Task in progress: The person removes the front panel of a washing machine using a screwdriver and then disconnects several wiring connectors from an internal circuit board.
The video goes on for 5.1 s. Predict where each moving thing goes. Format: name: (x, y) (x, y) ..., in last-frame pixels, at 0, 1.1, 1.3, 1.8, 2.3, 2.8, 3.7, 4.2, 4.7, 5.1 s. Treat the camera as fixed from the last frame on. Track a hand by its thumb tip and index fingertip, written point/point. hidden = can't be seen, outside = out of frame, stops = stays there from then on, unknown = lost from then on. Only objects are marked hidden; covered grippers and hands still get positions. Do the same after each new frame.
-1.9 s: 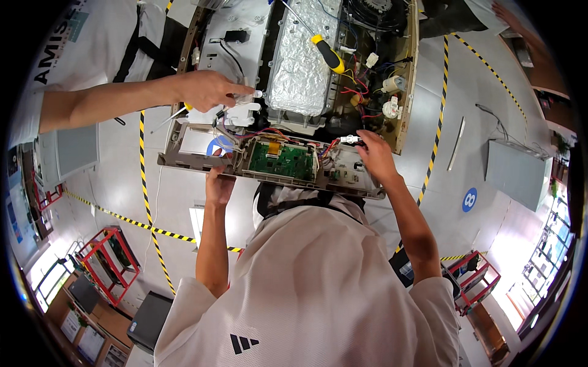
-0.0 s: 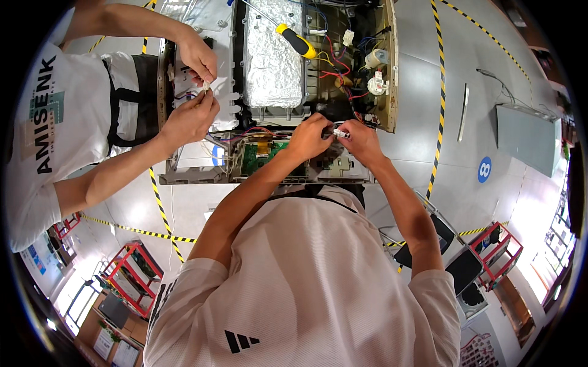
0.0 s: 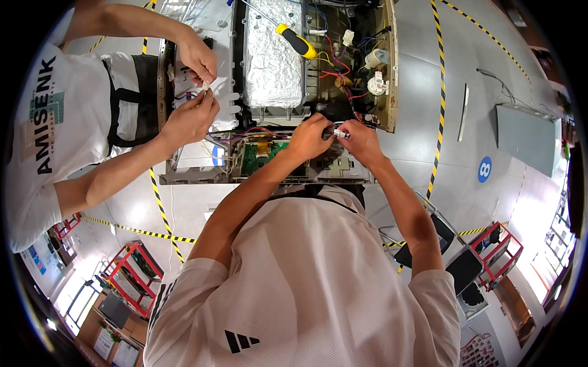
white plug with red and orange wires: (336, 132) (334, 131) (334, 130) (335, 128) (335, 126) (338, 126) (330, 126) (333, 143) (331, 142) (335, 147)
white socket connector with red and black wires: (344, 135) (341, 134) (340, 131) (340, 129) (341, 126) (344, 125) (341, 114) (352, 120) stops
left hand: (331, 136)/(330, 126) (331, 135)/(329, 126) (331, 134)/(330, 126) (330, 130)/(332, 124) (330, 132)/(332, 124) (329, 131)/(327, 124) (321, 135)/(319, 129) (319, 147)/(319, 141) (329, 145)/(324, 136) (329, 141)/(326, 136)
right hand: (340, 140)/(342, 131) (338, 139)/(338, 128) (339, 136)/(339, 128) (342, 133)/(340, 126) (345, 132)/(348, 126) (352, 130)/(352, 122) (344, 121)/(351, 123) (335, 124)/(337, 136) (341, 127)/(337, 125) (343, 129)/(338, 125)

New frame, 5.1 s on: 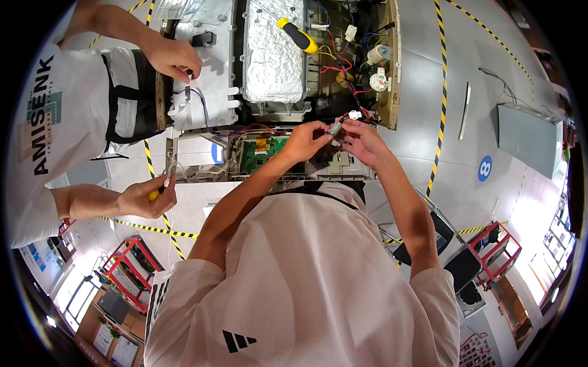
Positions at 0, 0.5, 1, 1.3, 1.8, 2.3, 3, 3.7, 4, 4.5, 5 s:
white plug with red and orange wires: (335, 143) (329, 138) (317, 135) (315, 134) (312, 131) (312, 120) (313, 120) (317, 118) stops
left hand: (330, 137)/(327, 132) (336, 145)/(327, 132) (315, 129)/(328, 122) (320, 132)/(329, 124) (317, 124)/(326, 123) (314, 126)/(316, 119) (301, 146)/(306, 112) (294, 155)/(296, 148) (290, 154)/(297, 148) (292, 158)/(299, 150) (296, 171)/(299, 152)
right hand: (344, 125)/(339, 121) (342, 121)/(340, 125) (341, 119)/(339, 126) (341, 119)/(338, 126) (337, 133)/(338, 118) (336, 130)/(335, 119) (338, 131)/(336, 122) (323, 144)/(323, 136) (338, 122)/(337, 113) (351, 134)/(352, 127) (319, 146)/(315, 146)

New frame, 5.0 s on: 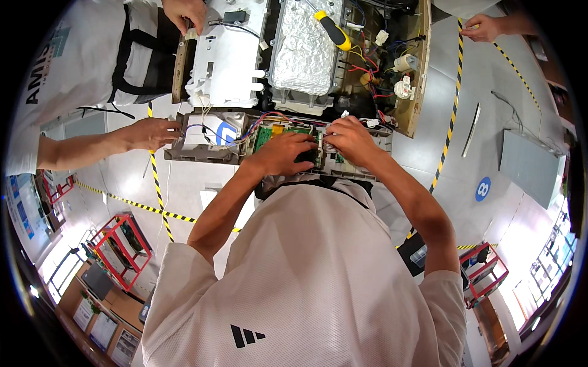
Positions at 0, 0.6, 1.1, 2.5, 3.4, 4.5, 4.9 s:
white plug with red and orange wires: (345, 115) (346, 116) (352, 124) (354, 128) (351, 124) hidden hidden
left hand: (309, 165)/(314, 146) (307, 165)/(314, 148) (301, 165)/(312, 148) (303, 166)/(313, 146) (303, 166)/(312, 147) (308, 168)/(314, 147) (302, 175)/(310, 155)
right hand: (335, 142)/(331, 142) (336, 144)/(334, 145) (338, 153)/(334, 147) (342, 152)/(333, 147) (336, 149)/(331, 146) stops

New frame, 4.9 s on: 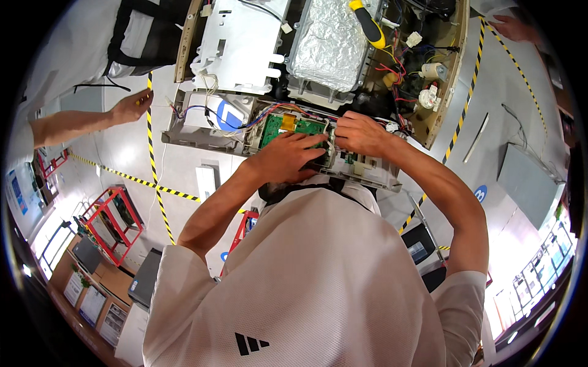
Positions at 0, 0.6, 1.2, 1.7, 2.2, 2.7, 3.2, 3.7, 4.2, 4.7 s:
grey control panel with green circuit board: (288, 135) (286, 135) (290, 138) (311, 140) (317, 140) (321, 141) (305, 135) stops
white plug with red and orange wires: hidden hidden (368, 125) (343, 115) (331, 113) (320, 110) (327, 111) (340, 112) (346, 115) (350, 115)
left hand: (311, 172)/(323, 152) (298, 173)/(317, 159) (323, 161)/(324, 144) (329, 137)/(322, 129) (321, 136)/(314, 127) (317, 135)/(308, 125) (320, 133)/(313, 122) (325, 134)/(319, 125) (330, 134)/(326, 128) (333, 134)/(330, 125)
right hand: (345, 145)/(345, 142) (344, 145)/(347, 143) (368, 144)/(367, 133) (393, 168)/(379, 162) (380, 176)/(376, 158) (374, 178)/(370, 161) (400, 162)/(402, 156) (339, 143)/(346, 152) (339, 143)/(340, 141) (336, 140)/(344, 136)

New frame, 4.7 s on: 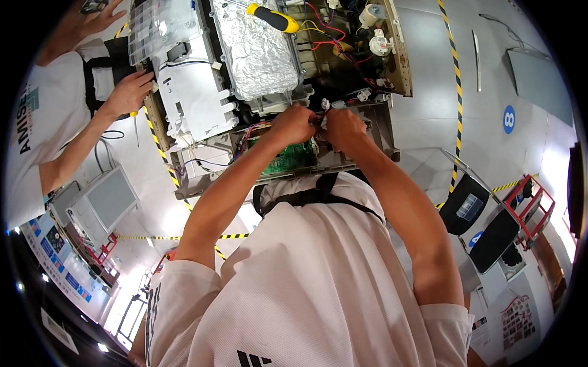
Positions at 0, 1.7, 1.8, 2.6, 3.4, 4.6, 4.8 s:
left hand: (318, 130)/(313, 122) (310, 132)/(306, 129) (311, 132)/(306, 129) (314, 131)/(310, 126) (306, 131)/(301, 125) (309, 135)/(304, 129) (308, 135)/(304, 129)
right hand: (323, 134)/(331, 126) (327, 136)/(326, 139) stops

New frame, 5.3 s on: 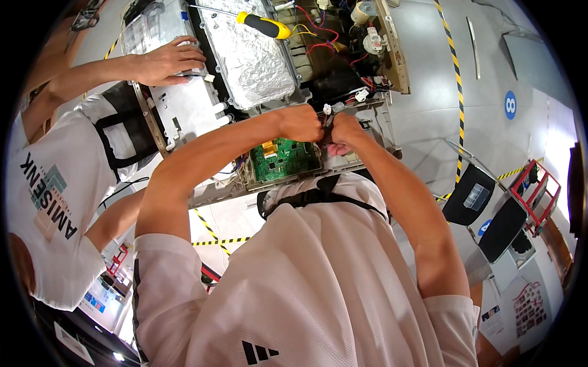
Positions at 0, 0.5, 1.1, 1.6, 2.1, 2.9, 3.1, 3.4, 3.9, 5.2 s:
white plug with red and orange wires: (327, 109) (327, 109) (329, 109) (328, 107) (326, 103) (329, 105) (327, 105) (326, 105) (324, 106) (312, 107)
left hand: (311, 138)/(306, 132) (311, 134)/(307, 129) (317, 145)/(314, 144) (322, 144)/(315, 145) (312, 135)/(309, 133) (311, 136)/(307, 132) (310, 136)/(306, 131) (310, 134)/(307, 130) (309, 136)/(305, 132) (299, 136)/(299, 132)
right hand: (331, 136)/(330, 144) (331, 135)/(329, 141) (332, 139)/(332, 144) (326, 137)/(332, 143) (323, 138)/(330, 140) (322, 141)/(332, 143) stops

